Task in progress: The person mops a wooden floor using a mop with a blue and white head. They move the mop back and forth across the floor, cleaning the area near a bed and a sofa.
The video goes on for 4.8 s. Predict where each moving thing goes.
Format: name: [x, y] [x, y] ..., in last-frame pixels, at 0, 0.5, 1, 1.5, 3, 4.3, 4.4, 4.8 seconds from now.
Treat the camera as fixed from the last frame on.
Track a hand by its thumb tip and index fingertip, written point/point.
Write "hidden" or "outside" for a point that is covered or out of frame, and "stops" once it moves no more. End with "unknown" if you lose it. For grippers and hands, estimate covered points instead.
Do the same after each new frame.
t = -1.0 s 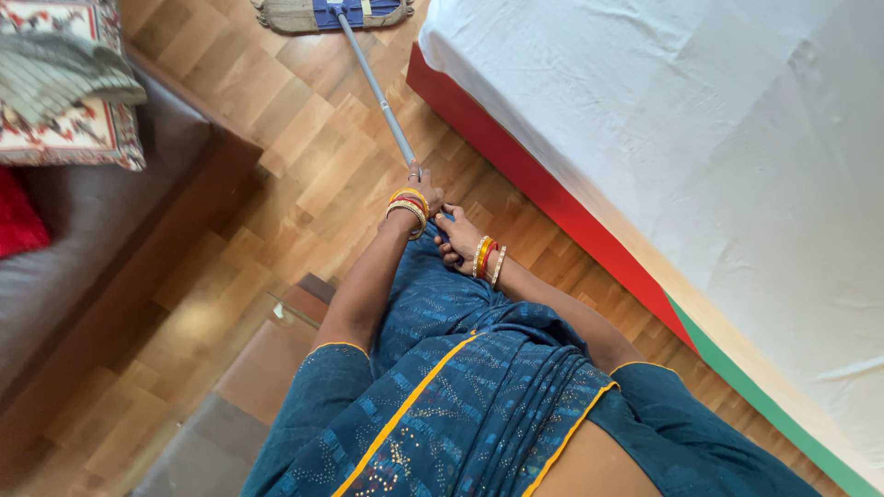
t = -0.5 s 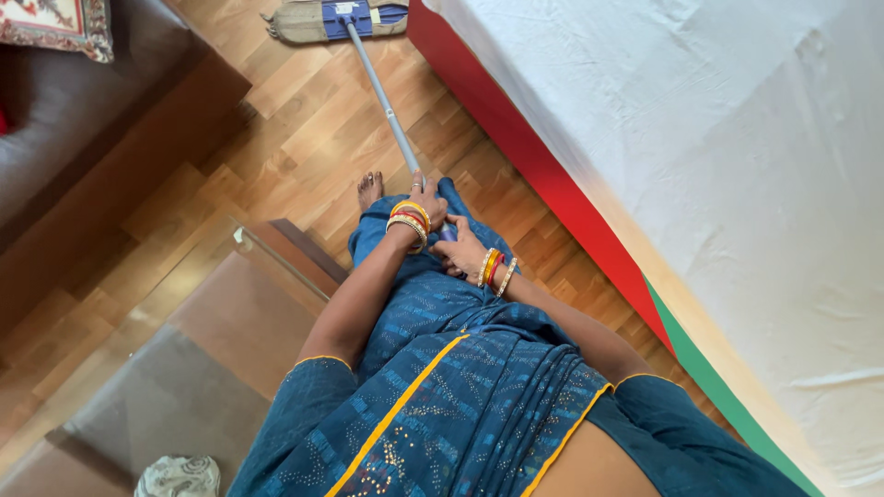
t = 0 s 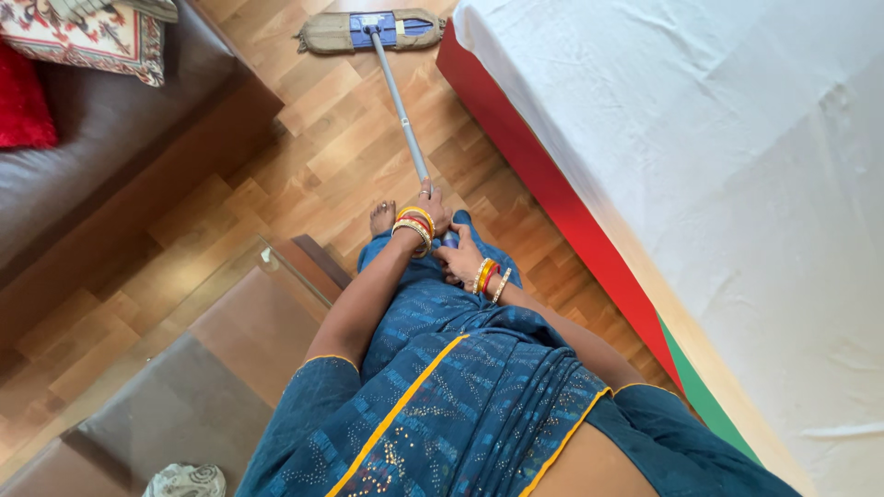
flat mop with grey handle and blue head: [401, 113] [362, 13] [357, 41] [378, 139] [294, 52] [377, 189] [374, 188] [354, 176]
left hand: [447, 213]/[444, 202] [405, 121]/[405, 112] [408, 162]/[407, 161] [442, 224]/[437, 224] [364, 146]/[366, 146] [451, 255]/[445, 252] [447, 259]/[442, 256] [424, 253]/[421, 249]
right hand: [433, 253]/[446, 226] [388, 147]/[402, 128] [387, 184]/[402, 162] [431, 269]/[441, 242] [344, 178]/[354, 153] [445, 310]/[451, 280] [440, 308]/[446, 278] [411, 301]/[420, 271]

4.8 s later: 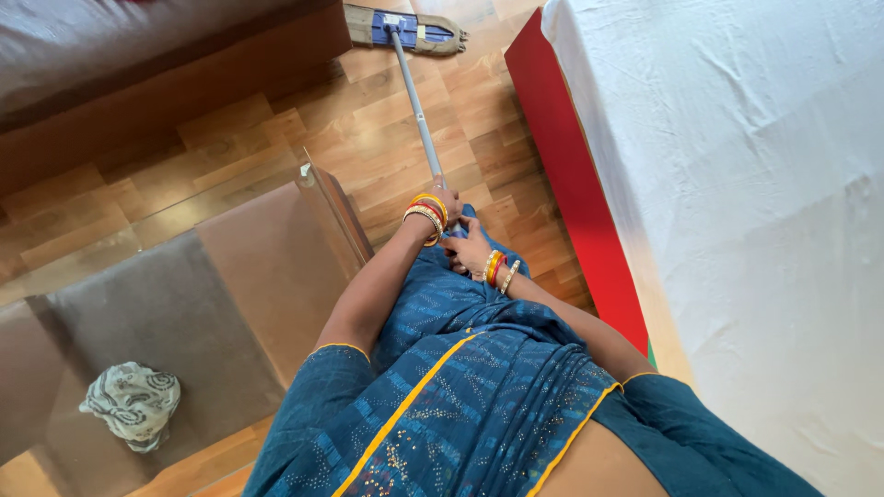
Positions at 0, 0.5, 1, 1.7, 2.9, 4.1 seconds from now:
flat mop with grey handle and blue head: [418, 110] [404, 97] [421, 143] [464, 248] [438, 153] [533, 276]
left hand: [457, 211]/[453, 208] [437, 199]/[437, 198] [458, 237]/[454, 235] [498, 319]/[495, 316] [471, 235]/[472, 231] [553, 347]/[553, 335]
right hand: [441, 242]/[456, 219] [417, 228]/[432, 208] [443, 277]/[455, 255] [495, 375]/[503, 345] [460, 280]/[471, 258] [554, 397]/[560, 369]

